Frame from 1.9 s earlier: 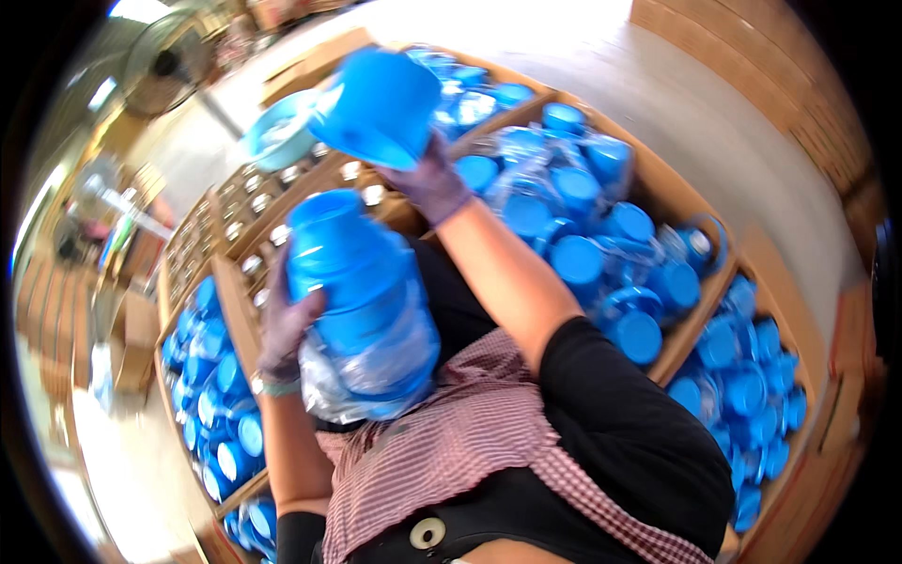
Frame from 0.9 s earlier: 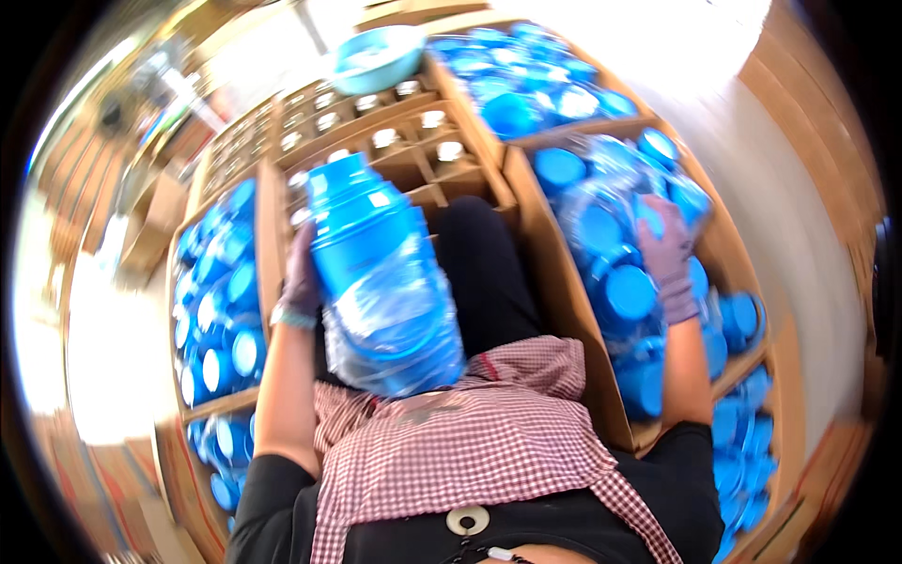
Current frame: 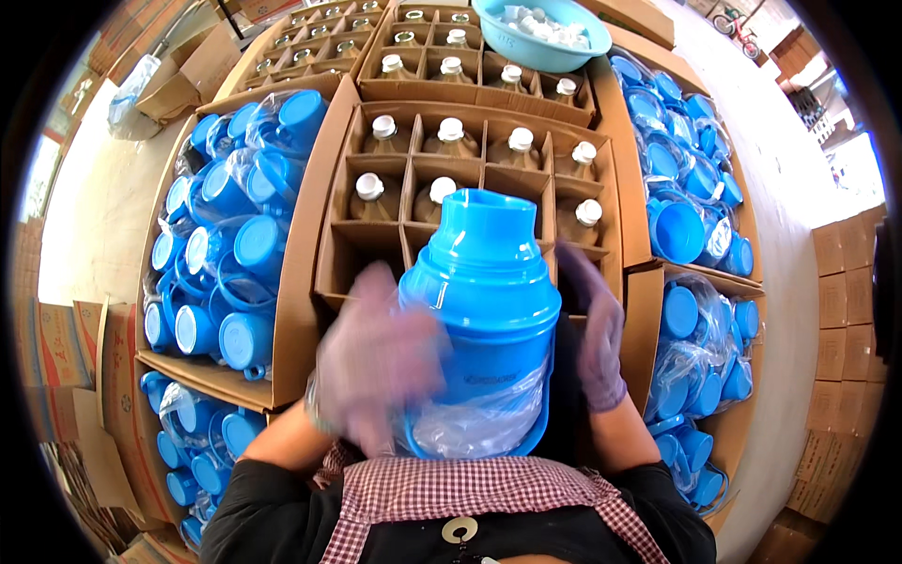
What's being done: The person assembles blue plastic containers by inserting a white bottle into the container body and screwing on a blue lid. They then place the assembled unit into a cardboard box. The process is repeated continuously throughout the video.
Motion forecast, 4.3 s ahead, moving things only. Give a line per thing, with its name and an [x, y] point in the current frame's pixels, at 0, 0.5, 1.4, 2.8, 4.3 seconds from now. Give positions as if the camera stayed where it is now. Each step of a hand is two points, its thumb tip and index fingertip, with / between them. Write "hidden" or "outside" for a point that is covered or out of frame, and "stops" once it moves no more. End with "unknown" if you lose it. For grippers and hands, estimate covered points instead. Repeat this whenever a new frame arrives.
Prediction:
blue thermos body with handle and plastic wrap: [479, 388] [492, 402] [489, 386] stops
blue thermos shoulder lid with spout: [482, 257] [488, 266] [494, 259] [371, 159] [493, 261]
silver glass liner with white stopper: [582, 221] [582, 221] [582, 221] [714, 134] hidden
left hand: [380, 409]/[425, 318] [396, 440]/[455, 356] [387, 303]/[425, 269] [313, 112]/[405, 91] [457, 232]/[511, 207]
right hand: [576, 302]/[546, 276] [581, 294]/[554, 262] [546, 339]/[529, 291] [767, 60]/[773, 26] [503, 196]/[497, 170]

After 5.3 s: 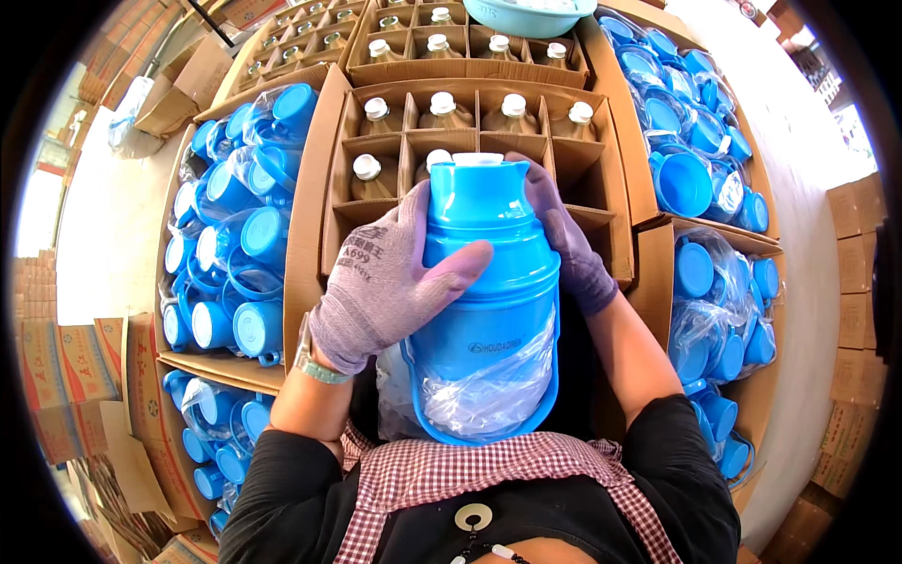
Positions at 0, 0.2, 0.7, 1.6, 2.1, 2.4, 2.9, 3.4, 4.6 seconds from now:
blue thermos body with handle and plastic wrap: [482, 364] [476, 361] [476, 537] outside outside [395, 534] outside outside outside
blue thermos shoulder lid with spout: [482, 226] [475, 221] [509, 546] outside outside [536, 499] [501, 518] outside [118, 463]
silver glass liner with white stopper: [478, 161] [473, 150] [516, 236] [689, 496] [688, 441] [684, 402] [613, 379] [586, 427] hidden
left hand: [482, 242]/[439, 193] [393, 217]/[426, 206] [403, 217]/[449, 187] outside/[439, 481] outside/[418, 479] [498, 527]/[428, 478] [466, 545]/[410, 424] [442, 554]/[432, 410] [220, 415]/[244, 387]
right hand: [556, 222]/[513, 153] [551, 250]/[544, 193] [489, 555]/[284, 458] outside outside [552, 519]/[577, 447] [508, 519]/[517, 472] outside outside

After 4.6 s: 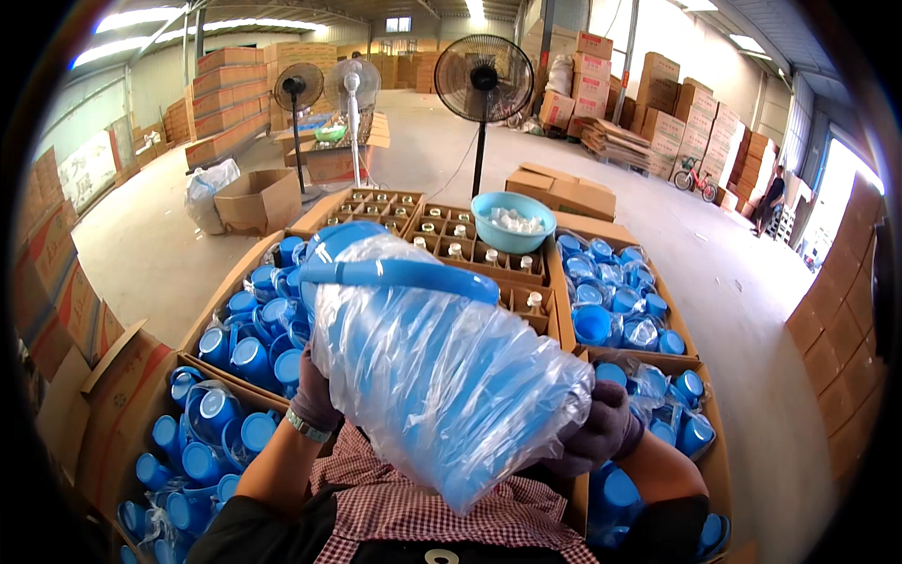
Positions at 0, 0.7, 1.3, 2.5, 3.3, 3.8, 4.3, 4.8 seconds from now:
blue thermos body with handle and plastic wrap: [451, 381] [442, 366] [452, 367] [472, 418] [728, 489] [716, 508] [698, 498] [691, 484]
blue thermos shoulder lid with spout: [345, 254] [340, 284] [355, 252] [500, 450] [706, 505] [738, 484] [700, 480] [694, 494]
silver glass liner with white stopper: hidden hidden hidden [525, 468] [734, 531] [717, 507] [707, 493] [700, 485]
left hand: [325, 328]/[358, 315] [321, 338]/[358, 325] [313, 317]/[362, 307] [444, 418]/[459, 392] [556, 511]/[584, 497] [431, 364]/[439, 352] [383, 367]/[389, 359] [363, 345]/[361, 337]
right hand: [550, 438]/[531, 440] [514, 406]/[527, 368] [516, 420]/[535, 389] [509, 497]/[539, 405] [699, 528]/[745, 495] [745, 493]/[737, 478] [710, 487]/[706, 483] [688, 423]/[714, 424]

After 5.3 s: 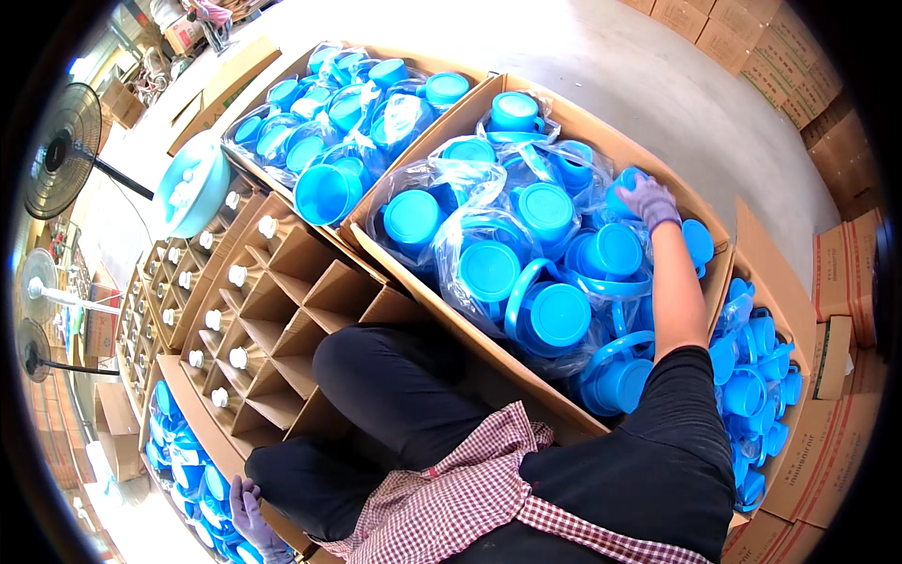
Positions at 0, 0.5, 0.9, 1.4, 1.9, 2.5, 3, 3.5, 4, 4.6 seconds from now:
blue thermos body with handle and plastic wrap: [575, 195] [549, 166] [554, 176] outside [349, 489] [315, 516] [297, 473] [293, 469] [284, 470] [265, 476]
blue thermos shoulder lid with spout: [571, 162] [555, 144] [602, 67] outside [265, 457] [218, 478] [213, 420] [219, 408] [210, 409] [200, 418]
left hand: [240, 493]/[232, 478] [249, 512]/[238, 497] [241, 493]/[229, 476] outside/[231, 563] [296, 458]/[272, 423] [211, 465]/[217, 415] [261, 549]/[228, 473] [229, 486]/[235, 449] [215, 494]/[238, 446] [183, 419]/[190, 384]
right hand: [616, 189]/[634, 172] [557, 155]/[560, 117] [585, 29]/outside unknown

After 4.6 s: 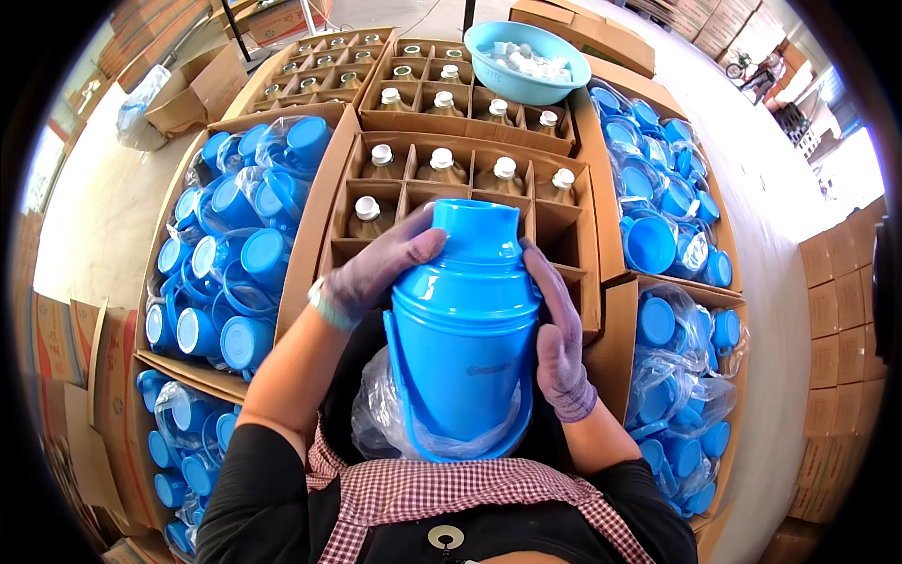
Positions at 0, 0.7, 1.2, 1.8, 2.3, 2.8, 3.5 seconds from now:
blue thermos body with handle and plastic wrap: [462, 388] [452, 379] [455, 364] stops
blue thermos shoulder lid with spout: [469, 265] [458, 253] [438, 198] [301, 247] [311, 214] [295, 194] [464, 228]
silver glass liner with white stopper: [428, 217] [428, 217] [427, 213] [425, 207] [495, 120] [461, 243] [472, 294]
left hand: [440, 234]/[452, 205] [339, 215]/[394, 212] [383, 160]/[431, 168] [240, 228]/[303, 206] [250, 140]/[343, 121] [302, 152]/[342, 156] [430, 180]/[478, 188]
right hand: [557, 329]/[535, 248] [532, 334]/[544, 253] [532, 213]/[491, 174] [427, 201]/[431, 153] outside [428, 167]/[459, 143] [548, 217]/[556, 213]

